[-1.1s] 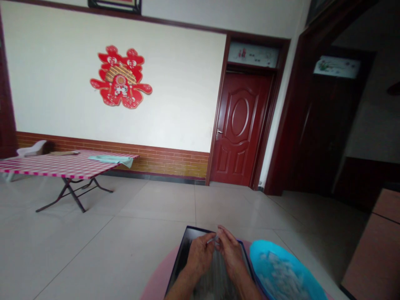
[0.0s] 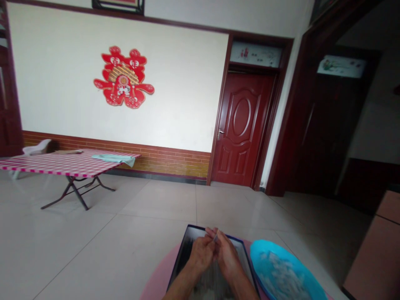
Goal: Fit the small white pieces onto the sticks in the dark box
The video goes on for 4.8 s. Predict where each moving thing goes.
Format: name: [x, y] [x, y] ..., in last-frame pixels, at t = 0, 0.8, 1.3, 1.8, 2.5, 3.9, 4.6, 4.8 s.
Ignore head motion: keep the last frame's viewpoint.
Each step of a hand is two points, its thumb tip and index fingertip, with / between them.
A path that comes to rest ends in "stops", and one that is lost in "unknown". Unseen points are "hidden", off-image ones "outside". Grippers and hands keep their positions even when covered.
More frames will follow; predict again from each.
translucent pen barrel with white tip: [216, 242] [214, 240] [217, 239] [213, 252] [216, 254] [214, 255] hidden hidden
right hand: [218, 229]/[213, 230] [217, 229]/[212, 228] [221, 230]/[215, 227] [220, 226]/[211, 228] [222, 228]/[217, 227] [226, 220]/[221, 216] outside outside

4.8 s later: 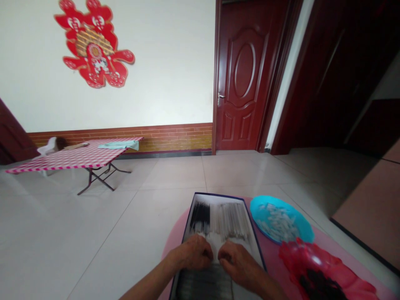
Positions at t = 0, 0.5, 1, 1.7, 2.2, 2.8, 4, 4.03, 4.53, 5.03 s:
translucent pen barrel: hidden hidden hidden hidden hidden [207, 206] hidden hidden [203, 197] [213, 207]
thin black pen refill: hidden hidden hidden hidden hidden hidden hidden hidden [211, 202] [228, 200]
left hand: [206, 261]/[216, 266] [210, 209]/[214, 209] [210, 205]/[212, 206] [207, 204]/[209, 203] [206, 204]/[209, 204] [206, 203]/[210, 199] [198, 196]/[199, 191] [198, 196]/[199, 191] [202, 197]/[203, 190] [218, 206]/[220, 209]
right hand: [225, 260]/[219, 263] [226, 261]/[219, 263] [226, 237]/[217, 239] [222, 228]/[219, 232] [222, 227]/[218, 232] [226, 222]/[217, 223] [208, 227]/[204, 230] [208, 227]/[204, 230] [218, 200]/[216, 199] [245, 193]/[246, 194]

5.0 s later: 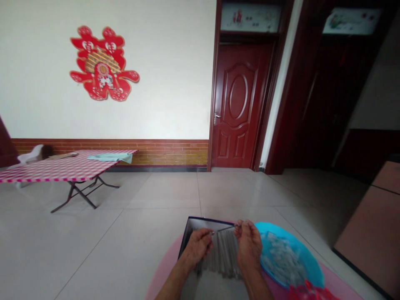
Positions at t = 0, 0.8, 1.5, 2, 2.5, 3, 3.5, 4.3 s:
translucent pen barrel: [209, 236] [207, 259] [204, 256] [208, 243] [204, 242] [206, 233] [205, 239] [204, 255]
left hand: [214, 235]/[216, 239] [219, 242]/[223, 247] [213, 236]/[217, 228] [216, 230]/[215, 225] [210, 225]/[210, 220] [212, 225]/[211, 220] [212, 226]/[211, 222] [212, 229]/[211, 223]
right hand: [244, 220]/[245, 221] [229, 221]/[229, 221] [218, 226]/[214, 227] [229, 223]/[222, 222] [230, 217]/[225, 211] [270, 242]/[259, 236] [269, 240]/[262, 238] [293, 261]/[283, 258]

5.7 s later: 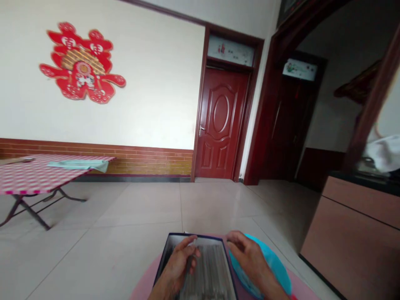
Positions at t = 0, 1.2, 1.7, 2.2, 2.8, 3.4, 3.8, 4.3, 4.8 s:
translucent pen barrel: [189, 260] [191, 244] stops
left hand: [196, 246]/[197, 237] [195, 242]/[196, 239] [195, 239]/[197, 243] stops

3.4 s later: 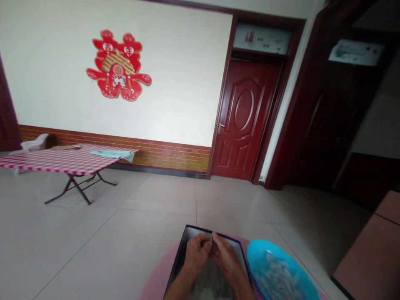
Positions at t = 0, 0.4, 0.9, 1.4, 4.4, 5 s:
translucent pen barrel: [211, 242] [210, 241] [209, 241] [209, 240] [216, 251] [200, 231]
left hand: [209, 244]/[213, 244] [208, 243]/[212, 243] [210, 243]/[213, 242] [209, 243]/[213, 243] [220, 252]/[219, 254] [208, 237]/[206, 229]

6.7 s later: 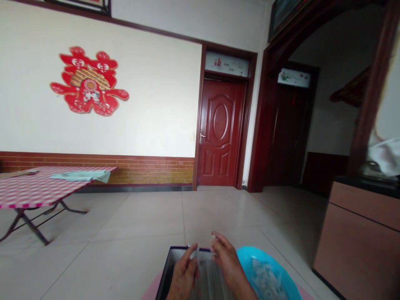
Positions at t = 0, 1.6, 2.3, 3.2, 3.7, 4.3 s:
translucent pen barrel: [191, 257] [200, 262] [197, 270] [196, 262] stops
small white pen cap: [213, 238] [203, 253] [202, 250] [197, 252] [200, 250] [202, 256]
left hand: [199, 254]/[199, 247] [203, 258]/[206, 274] [201, 259]/[206, 268] [198, 259]/[198, 276] [201, 258]/[204, 269] [196, 260]/[202, 258]
right hand: [214, 239]/[212, 233] [204, 247]/[199, 249] [203, 245]/[198, 246] [198, 249]/[193, 252] [201, 247]/[197, 246] [206, 248]/[200, 249]

